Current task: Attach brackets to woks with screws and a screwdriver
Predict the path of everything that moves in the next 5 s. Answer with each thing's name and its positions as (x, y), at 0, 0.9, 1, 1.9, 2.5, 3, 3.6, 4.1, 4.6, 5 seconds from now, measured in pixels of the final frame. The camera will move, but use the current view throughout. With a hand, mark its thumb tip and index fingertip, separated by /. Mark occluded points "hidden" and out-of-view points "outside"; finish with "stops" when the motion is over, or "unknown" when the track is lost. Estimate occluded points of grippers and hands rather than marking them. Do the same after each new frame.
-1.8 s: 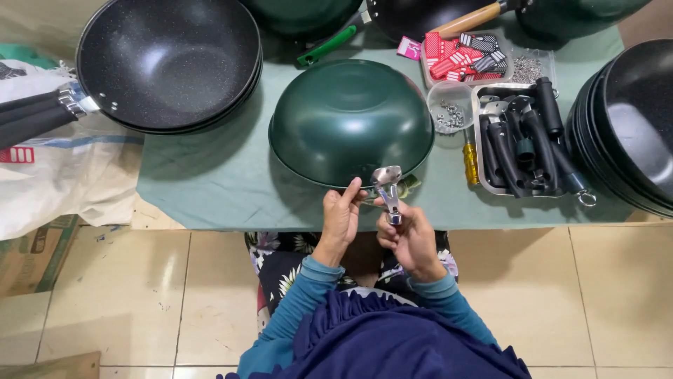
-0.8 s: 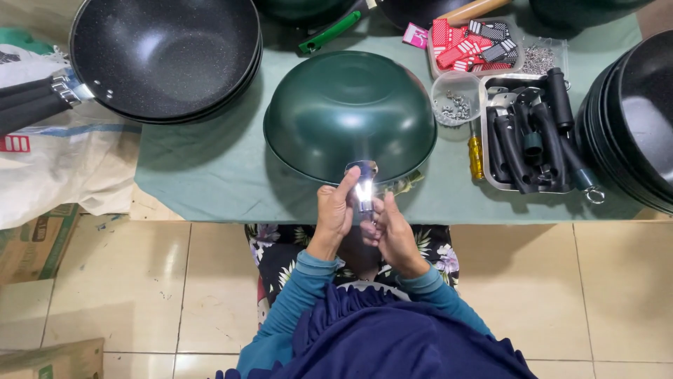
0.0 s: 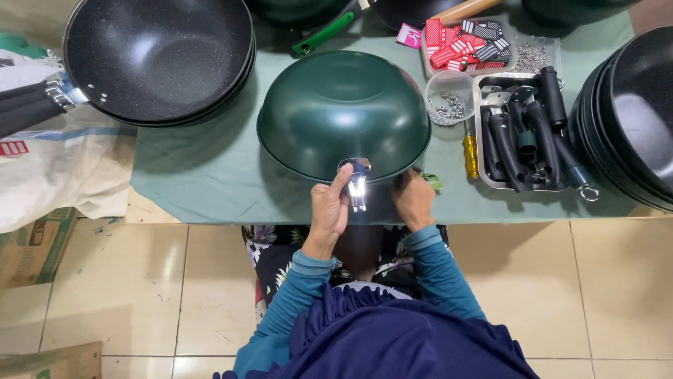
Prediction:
left hand: (355, 166)/(352, 168) (356, 169)/(355, 171) (356, 168)/(355, 171) (354, 163)/(354, 168) (350, 164)/(351, 164) (349, 166)/(350, 165) (348, 166)/(347, 159) (347, 167)/(344, 159) stops
right hand: (393, 184)/(402, 177) (400, 191)/(397, 177) (389, 195)/(387, 180) (391, 188)/(387, 174) (393, 180)/(386, 171) (371, 178)/(374, 177) (352, 163)/(357, 149) (349, 152)/(352, 141) stops

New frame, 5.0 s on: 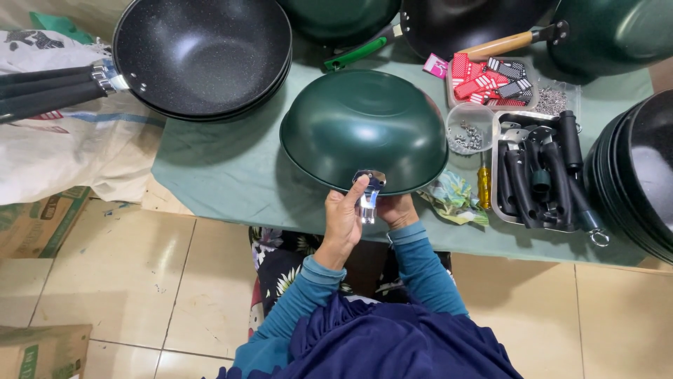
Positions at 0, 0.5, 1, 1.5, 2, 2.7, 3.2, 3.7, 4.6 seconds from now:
small silver nut: hidden hidden hidden (397, 186) (370, 168) hidden hidden hidden (373, 169)
right hand: (376, 169)/(376, 162) (390, 174)/(389, 167) (419, 206)/(416, 193) (404, 189)/(399, 174) (375, 170)/(371, 163) (374, 172)/(370, 165) (374, 170)/(372, 164) (376, 170)/(370, 166) (377, 169)/(378, 164)

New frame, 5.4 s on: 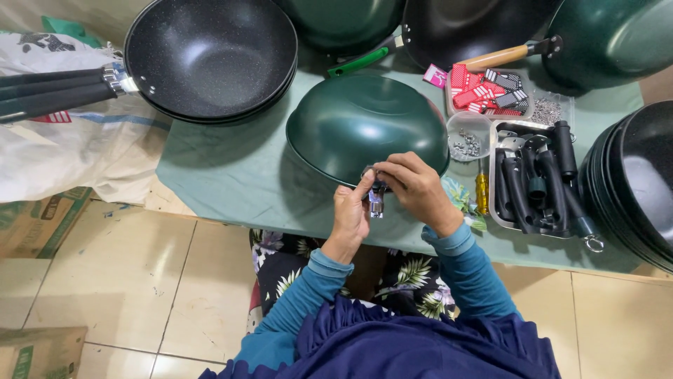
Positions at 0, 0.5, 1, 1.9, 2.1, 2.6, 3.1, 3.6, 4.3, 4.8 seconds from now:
right hand: (378, 170)/(376, 166) (375, 172)/(379, 166) (376, 172)/(376, 167) (376, 170)/(377, 165) (378, 168)/(375, 167) (379, 169)/(391, 168) (380, 170)/(377, 163) (380, 171)/(385, 166) (376, 175)/(382, 154) (405, 171)/(378, 167)

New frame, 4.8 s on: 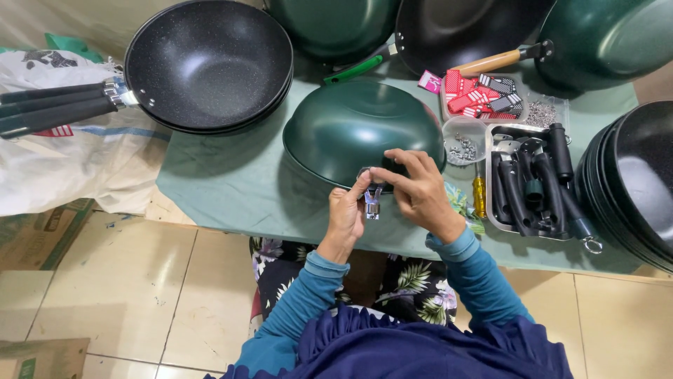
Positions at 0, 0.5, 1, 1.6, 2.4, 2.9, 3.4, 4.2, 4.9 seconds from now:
dark green wok without handle: (363, 136) (365, 135) (366, 135) (367, 135) (367, 136) (367, 136) (369, 138) (376, 154) (375, 151)
chrome handle bracket: (372, 195) (375, 195) (377, 196) (376, 193) (378, 196) (378, 198) (379, 201) (380, 224) (381, 221)
left hand: (368, 178)/(369, 176) (370, 181)/(370, 179) (373, 180)/(373, 178) (374, 173)/(374, 169) (375, 177)/(375, 175) (378, 177)/(377, 179) (378, 180)/(379, 183) (374, 206)/(371, 198) (378, 203)/(366, 204)
right hand: (399, 175)/(373, 171) (377, 172)/(381, 169) (379, 176)/(389, 179) (408, 177)/(381, 162) (386, 171)/(380, 168) (384, 170)/(388, 171) (385, 174)/(383, 174) (381, 209)/(378, 202) (390, 214)/(388, 209)

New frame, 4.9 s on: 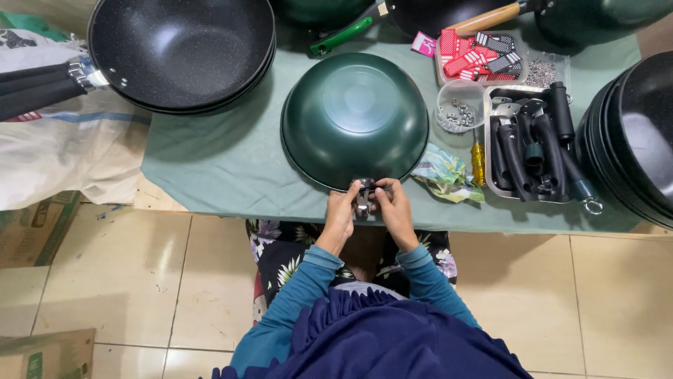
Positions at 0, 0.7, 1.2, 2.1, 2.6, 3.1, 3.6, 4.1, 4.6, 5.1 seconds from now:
dark green wok without handle: (354, 122) (364, 110) (364, 110) (364, 110) (364, 110) (364, 110) (364, 110) (364, 110) (374, 123) (381, 133)
chrome handle bracket: (364, 197) (376, 177) (376, 177) (376, 177) (376, 177) (376, 177) (376, 177) (376, 177) (376, 177) (383, 207)
small silver screw: hidden hidden hidden hidden hidden (449, 100) (421, 129) (409, 174) (409, 202) hidden
left hand: (365, 178)/(354, 179) (341, 192)/(313, 184) (405, 137)/(410, 126) (422, 99)/(419, 94) (423, 98)/(421, 93) (432, 106)/(430, 100) (418, 148)/(418, 138) (338, 200)/(342, 199) (349, 197)/(356, 208) (372, 204)/(358, 191)
right hand: (379, 188)/(377, 184) (378, 187)/(377, 182) (441, 165)/(438, 158) (429, 123)/(435, 119) (436, 113)/(436, 116) (450, 101)/(453, 101) (425, 131)/(422, 130) (413, 176)/(407, 175) (412, 204)/(410, 205) (387, 205)/(393, 204)

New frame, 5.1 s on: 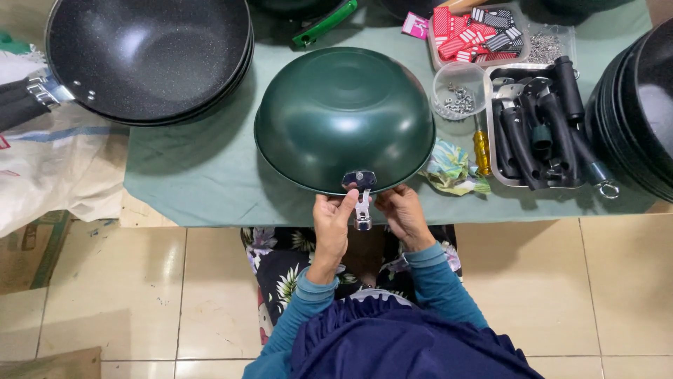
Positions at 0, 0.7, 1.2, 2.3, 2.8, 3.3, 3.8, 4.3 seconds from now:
dark green wok without handle: (345, 120) (351, 125) (358, 124) (348, 125) (348, 124) (343, 121) stops
chrome handle bracket: (362, 197) (365, 198) (371, 199) (364, 199) (363, 198) (354, 196) (348, 190) (351, 190)
small silver nut: (359, 176) (360, 177) (363, 177) (359, 176) (360, 177) (350, 174) (344, 168) (346, 167)
small silver screw: hidden hidden hidden (373, 182) (374, 182) (364, 180) (358, 174) (360, 173)
left hand: (360, 192)/(345, 180) (365, 193)/(356, 178) (366, 194)/(357, 178) (357, 193)/(347, 177) (357, 188)/(349, 173) (345, 182)/(337, 166) stops
right hand: (378, 191)/(384, 189) (372, 188)/(375, 167) (371, 181)/(365, 169) (378, 173)/(368, 162) (386, 179)/(380, 175) (390, 183)/(396, 179) (433, 178)/(433, 169) (368, 179)/(369, 169)

